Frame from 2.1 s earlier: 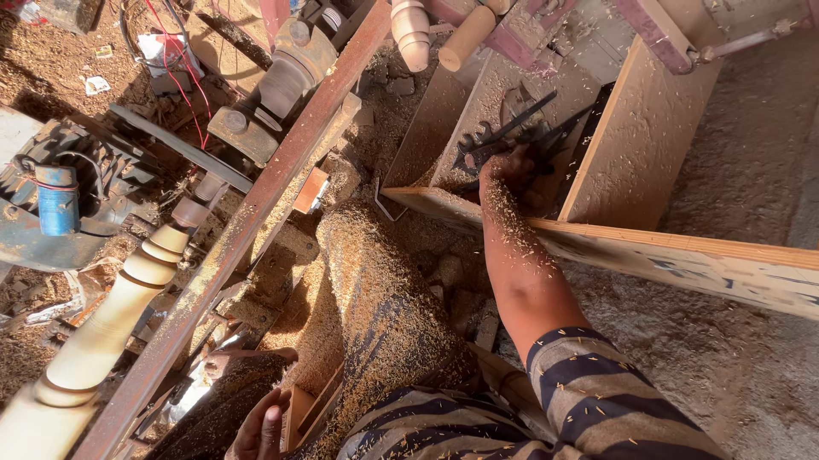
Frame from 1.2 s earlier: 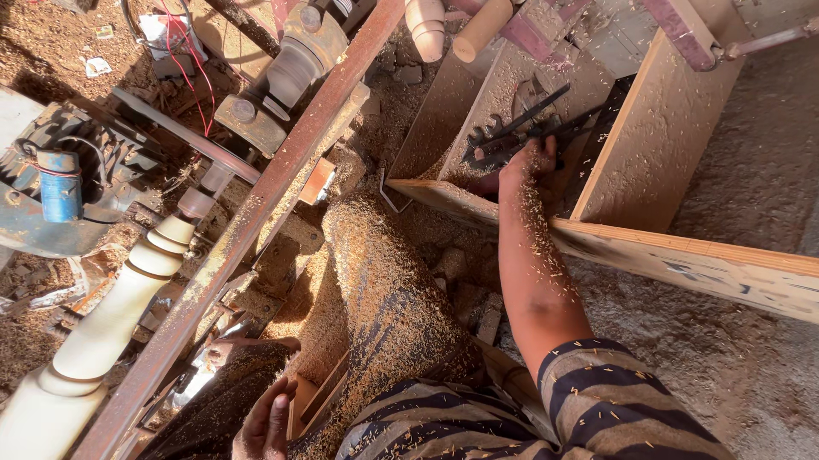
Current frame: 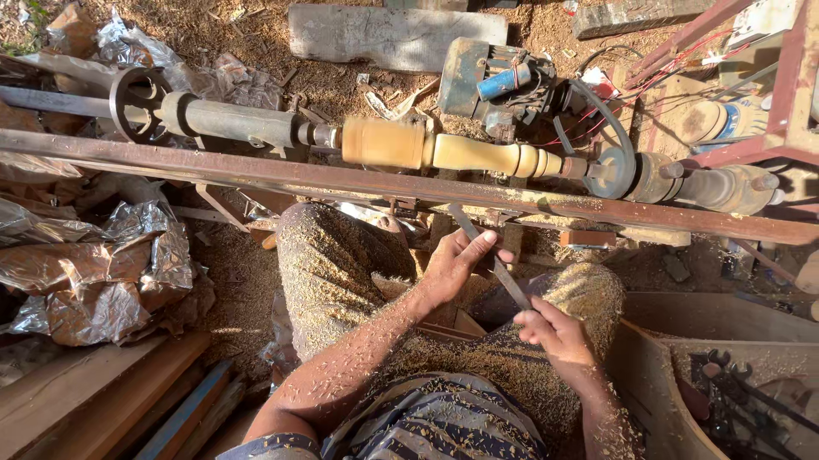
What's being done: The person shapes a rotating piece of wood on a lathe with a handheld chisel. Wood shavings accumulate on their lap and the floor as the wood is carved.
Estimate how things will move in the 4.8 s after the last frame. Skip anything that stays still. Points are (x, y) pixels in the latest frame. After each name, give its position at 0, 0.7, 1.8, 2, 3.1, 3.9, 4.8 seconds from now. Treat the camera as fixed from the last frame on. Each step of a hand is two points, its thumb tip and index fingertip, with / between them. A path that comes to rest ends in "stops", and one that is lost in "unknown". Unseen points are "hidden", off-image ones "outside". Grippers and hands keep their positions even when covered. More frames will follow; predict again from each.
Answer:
flat steel chisel: (503, 273) (488, 254) (494, 254) (493, 255) stops
left hand: (490, 233)/(499, 253) (461, 229)/(486, 203) (471, 225)/(492, 197) (471, 227)/(492, 197) (480, 235)/(495, 201) (440, 233)/(458, 221) (404, 226)/(415, 229)
right hand: (531, 312)/(527, 294) (495, 284)/(496, 257) (503, 279)/(499, 254) (503, 279)/(499, 254) (496, 282)/(497, 254) (498, 281)/(499, 254) (495, 284)/(500, 260)

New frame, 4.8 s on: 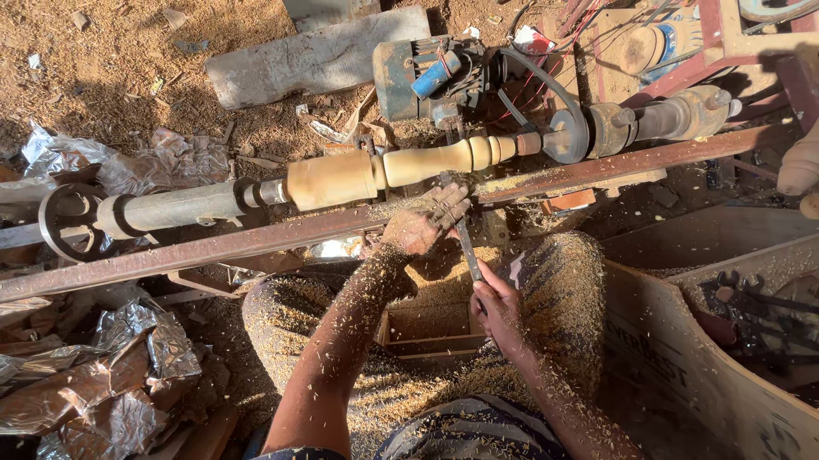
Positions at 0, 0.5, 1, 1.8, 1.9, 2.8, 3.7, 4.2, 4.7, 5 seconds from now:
left hand: (378, 246)/(391, 244) (380, 246)/(399, 243) (451, 230)/(468, 199) (454, 236)/(468, 197) (454, 235)/(468, 197) (455, 233)/(470, 198) (453, 232)/(465, 196) (457, 235)/(467, 196) (459, 240)/(465, 199) (449, 246)/(454, 201)

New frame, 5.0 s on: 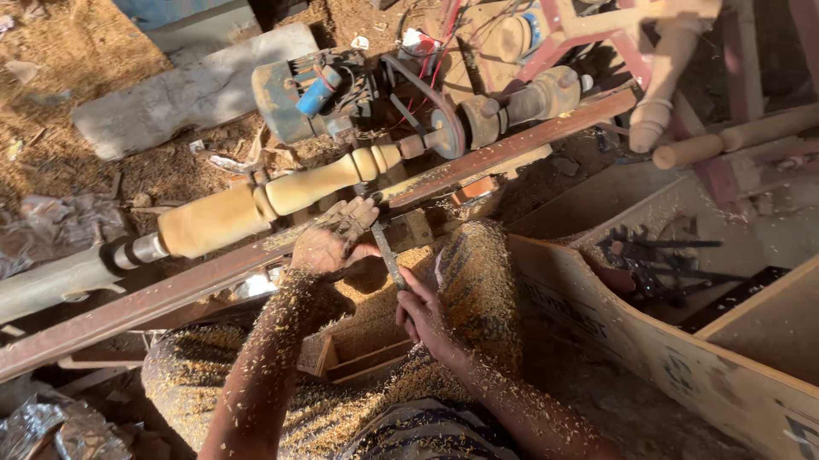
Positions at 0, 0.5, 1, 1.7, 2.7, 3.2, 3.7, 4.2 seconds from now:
left hand: (377, 257)/(373, 212) (377, 256)/(371, 213) (380, 260)/(374, 213) (378, 261)/(375, 215) (368, 254)/(364, 232) (302, 264)/(311, 259) (304, 263)/(311, 261) (382, 255)/(374, 214)

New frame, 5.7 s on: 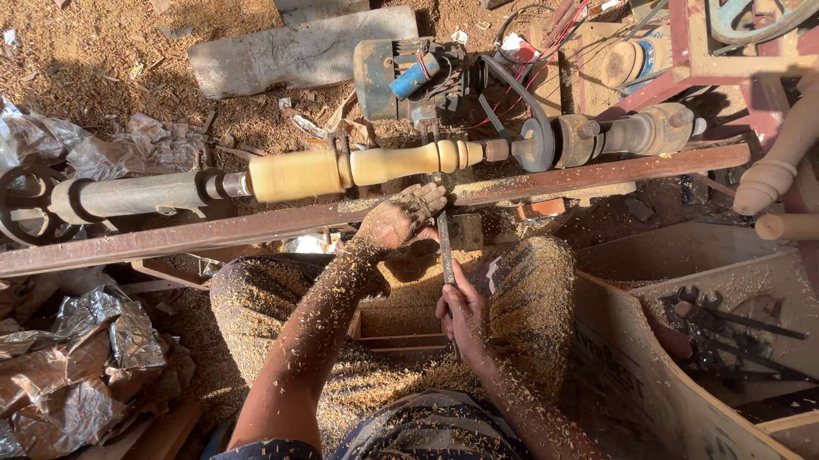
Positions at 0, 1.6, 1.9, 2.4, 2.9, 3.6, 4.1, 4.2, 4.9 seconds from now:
left hand: (429, 236)/(431, 209) (421, 234)/(423, 202) (415, 236)/(420, 204) (370, 216)/(393, 203) (358, 220)/(376, 210) (350, 229)/(363, 222) (353, 229)/(359, 229) (359, 224)/(363, 225) (413, 235)/(408, 228)
right hand: (449, 289)/(454, 260) (448, 286)/(452, 255) (435, 288)/(445, 258) (432, 283)/(444, 257) (433, 280)/(444, 252) (432, 281)/(443, 254) (436, 280)/(446, 252) stops

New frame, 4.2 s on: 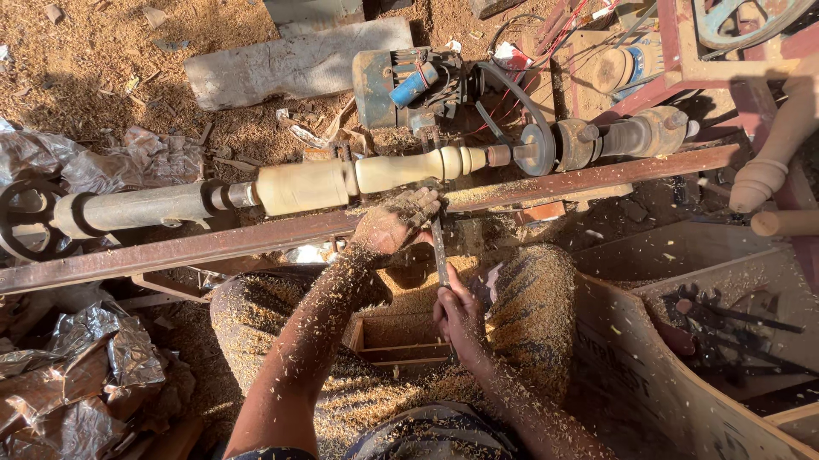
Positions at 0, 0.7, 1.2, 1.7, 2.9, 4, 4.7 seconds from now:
left hand: (360, 234)/(364, 236) (414, 243)/(409, 237) (368, 233)/(380, 225) (357, 240)/(375, 228) (413, 250)/(405, 250) (358, 236)/(366, 238) (377, 229)/(375, 235)

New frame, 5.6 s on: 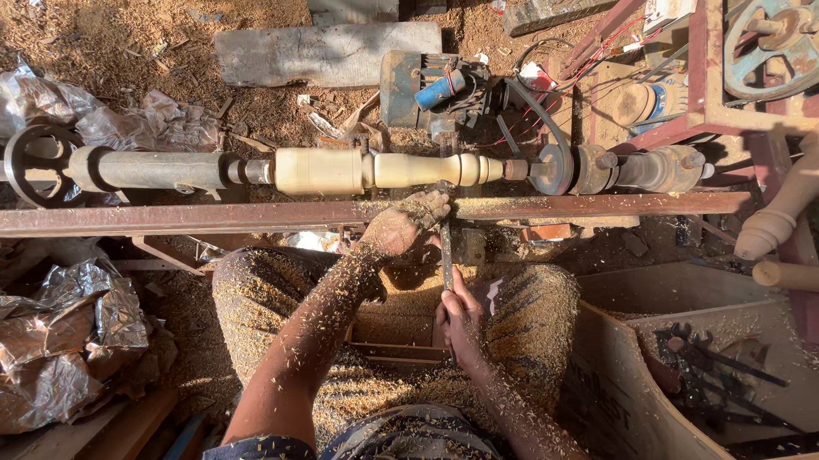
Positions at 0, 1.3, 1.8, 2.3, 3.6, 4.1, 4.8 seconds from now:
left hand: (358, 247)/(380, 238) (407, 233)/(426, 199) (401, 226)/(421, 197) (400, 228)/(421, 195) (402, 229)/(421, 196) (399, 228)/(423, 197) (412, 225)/(430, 199)

